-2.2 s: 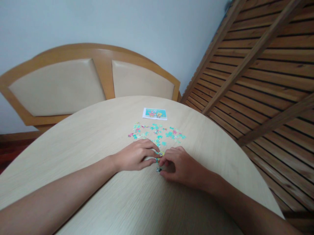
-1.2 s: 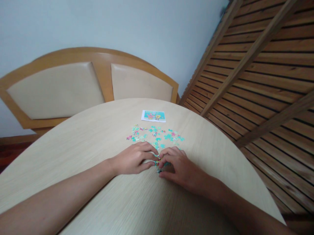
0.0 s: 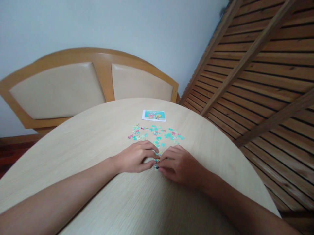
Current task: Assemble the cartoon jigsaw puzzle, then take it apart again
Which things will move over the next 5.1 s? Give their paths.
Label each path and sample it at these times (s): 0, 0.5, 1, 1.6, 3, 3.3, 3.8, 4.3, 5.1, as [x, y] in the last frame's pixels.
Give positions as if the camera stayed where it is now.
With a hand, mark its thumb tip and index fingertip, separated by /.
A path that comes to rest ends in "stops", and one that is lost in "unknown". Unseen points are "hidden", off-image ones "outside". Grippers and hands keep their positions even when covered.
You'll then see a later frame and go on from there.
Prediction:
left hand: [155, 163]/[159, 161] [157, 166]/[159, 161] [158, 165]/[160, 158] [159, 165]/[160, 158] [157, 165]/[160, 158] [158, 166]/[160, 158] [158, 165]/[163, 155] [134, 132]/[136, 128] [140, 137]/[136, 128]
right hand: [160, 167]/[160, 167] [167, 133]/[165, 132] [164, 130]/[164, 131] [164, 130]/[163, 129] [177, 128]/[176, 129] [175, 131]/[173, 131] stops

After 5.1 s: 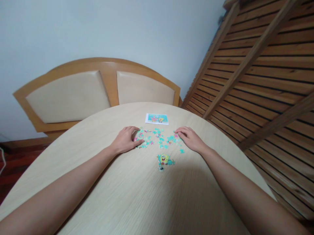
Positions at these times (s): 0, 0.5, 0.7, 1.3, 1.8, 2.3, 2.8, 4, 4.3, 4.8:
puzzle piece with black shoe: hidden [139, 147] [139, 147] [155, 146] [163, 154] [165, 169] stops
left hand: [144, 140]/[140, 131] [138, 148]/[138, 144] [139, 148]/[137, 146] [154, 146]/[152, 146] [160, 161]/[160, 154] [162, 173]/[166, 164] [162, 173]/[166, 163] [160, 166]/[166, 163] [160, 166]/[166, 162] [161, 168]/[166, 162]
right hand: [178, 133]/[174, 133] [178, 133]/[174, 134] [178, 133]/[174, 134] [167, 139]/[164, 141] [165, 153]/[165, 154] [167, 167]/[166, 169] [167, 165]/[165, 166] [167, 170]/[167, 168] [166, 172]/[167, 171] [189, 139]/[186, 137]

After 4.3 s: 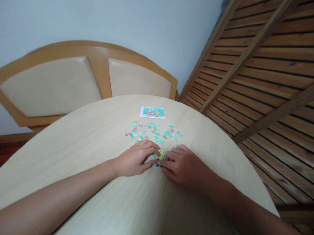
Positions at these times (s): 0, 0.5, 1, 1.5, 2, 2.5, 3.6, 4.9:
puzzle piece with black shoe: [161, 166] [162, 166] [163, 168] [163, 174] stops
turquoise and pink puzzle piece: hidden hidden hidden hidden [168, 147] [157, 153] [154, 155] [154, 156]
left hand: [155, 162]/[162, 158] [156, 164]/[161, 158] [157, 168]/[161, 159] [157, 172]/[163, 163] [154, 158]/[159, 154] [156, 153]/[157, 153] [151, 154]/[155, 155] [153, 159]/[154, 156]
right hand: [161, 168]/[162, 167] [186, 134]/[182, 132] [176, 137]/[174, 133] [169, 145]/[165, 141] [170, 149]/[170, 148] [161, 155]/[162, 156] [159, 173]/[157, 157] [160, 173]/[159, 158]

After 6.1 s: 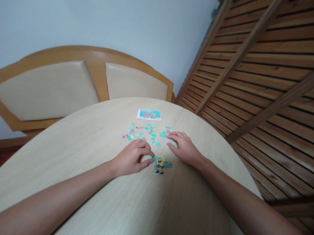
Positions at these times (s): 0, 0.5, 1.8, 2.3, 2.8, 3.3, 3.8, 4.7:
turquoise and white puzzle piece: hidden hidden [150, 139] [150, 145] [151, 148] [150, 150] [151, 150] [152, 152]
left hand: [153, 161]/[155, 158] [152, 155]/[154, 144] [148, 149]/[150, 143] [147, 148]/[150, 144] [148, 148]/[150, 149] [149, 150]/[152, 150] [149, 149]/[150, 150] [150, 152]/[152, 151]
right hand: [168, 143]/[166, 137] [161, 149]/[155, 142] [152, 143]/[150, 137] [156, 146]/[151, 146] [153, 151]/[150, 147] [153, 152]/[152, 149] [153, 152]/[152, 150] [154, 152]/[153, 153]

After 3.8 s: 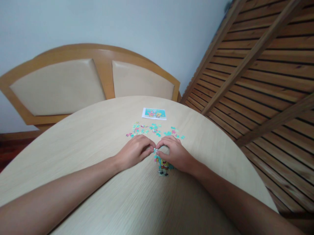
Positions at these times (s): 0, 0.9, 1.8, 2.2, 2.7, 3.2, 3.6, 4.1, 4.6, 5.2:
light turquoise puzzle piece: hidden hidden hidden hidden [149, 140] [151, 145] [153, 148] [153, 149] stops
left hand: [154, 149]/[155, 150] [155, 152]/[156, 151] [155, 158]/[158, 160] [153, 150]/[153, 154] [149, 143]/[151, 140] [152, 148]/[155, 146] [150, 147]/[152, 148] [154, 150]/[155, 150] [155, 154]/[156, 151] [154, 152]/[157, 152]
right hand: [157, 151]/[156, 149] [159, 152]/[158, 153] [159, 147]/[153, 140] [159, 147]/[152, 138] [160, 149]/[152, 138] [159, 146]/[154, 138] [161, 146]/[159, 143] [174, 172]/[172, 160] [183, 167]/[174, 162] [181, 167]/[173, 161]

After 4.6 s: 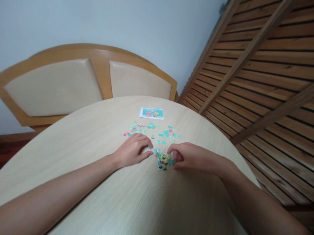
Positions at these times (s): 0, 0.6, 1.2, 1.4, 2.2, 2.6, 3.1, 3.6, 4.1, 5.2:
light turquoise puzzle piece: [150, 149] [150, 149] [151, 149] [151, 148] [153, 149] [154, 151] [153, 158] [153, 159] [154, 159] hidden
left hand: [153, 152]/[153, 149] [151, 151]/[155, 150] [152, 151]/[155, 150] [151, 149]/[155, 148] [154, 152]/[156, 150] [154, 154]/[155, 150] [153, 162]/[153, 159] [152, 161]/[154, 158] [150, 162]/[154, 162] [151, 161]/[156, 163]
right hand: [179, 165]/[171, 160] [178, 165]/[170, 159] [174, 163]/[169, 162] [170, 162]/[165, 161] [156, 150]/[156, 150] [157, 150]/[157, 148] [160, 155]/[157, 153] [159, 156]/[156, 156] [159, 156]/[156, 156] [163, 144]/[159, 145]

